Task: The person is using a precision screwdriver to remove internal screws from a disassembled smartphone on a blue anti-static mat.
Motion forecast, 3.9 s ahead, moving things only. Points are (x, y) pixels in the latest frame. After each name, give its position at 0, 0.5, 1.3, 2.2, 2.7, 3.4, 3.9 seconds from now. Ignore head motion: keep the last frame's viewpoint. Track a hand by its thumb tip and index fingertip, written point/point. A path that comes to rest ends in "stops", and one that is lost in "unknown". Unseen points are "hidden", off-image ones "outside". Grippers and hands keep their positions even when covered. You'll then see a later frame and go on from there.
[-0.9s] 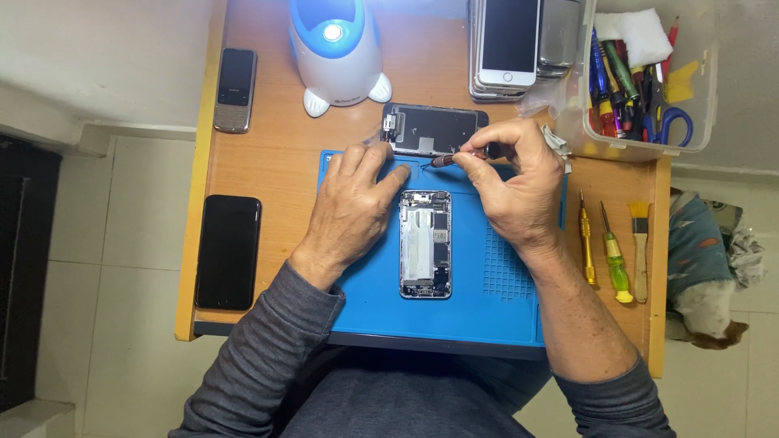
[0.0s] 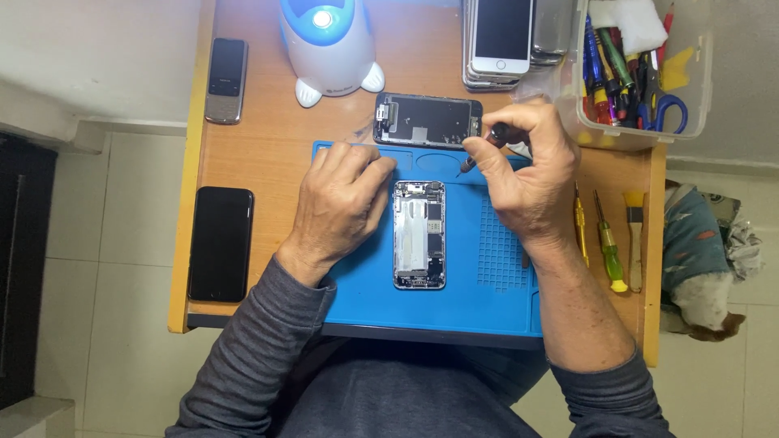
dark precision screwdriver: (484, 146) (489, 139) (476, 145) (478, 146) (471, 151) (489, 156) (513, 208)
left hand: (384, 170)/(392, 168) (419, 280)/(418, 270) (385, 303)/(377, 282) (382, 298)/(375, 285) (408, 291)/(410, 265) outside/(532, 413) (491, 421)/(488, 404)
right hand: (469, 133)/(489, 120) (464, 141)/(481, 131) (453, 146)/(472, 135) (453, 147)/(471, 137) (447, 147)/(460, 141) (475, 150)/(490, 138) (512, 227)/(501, 222)

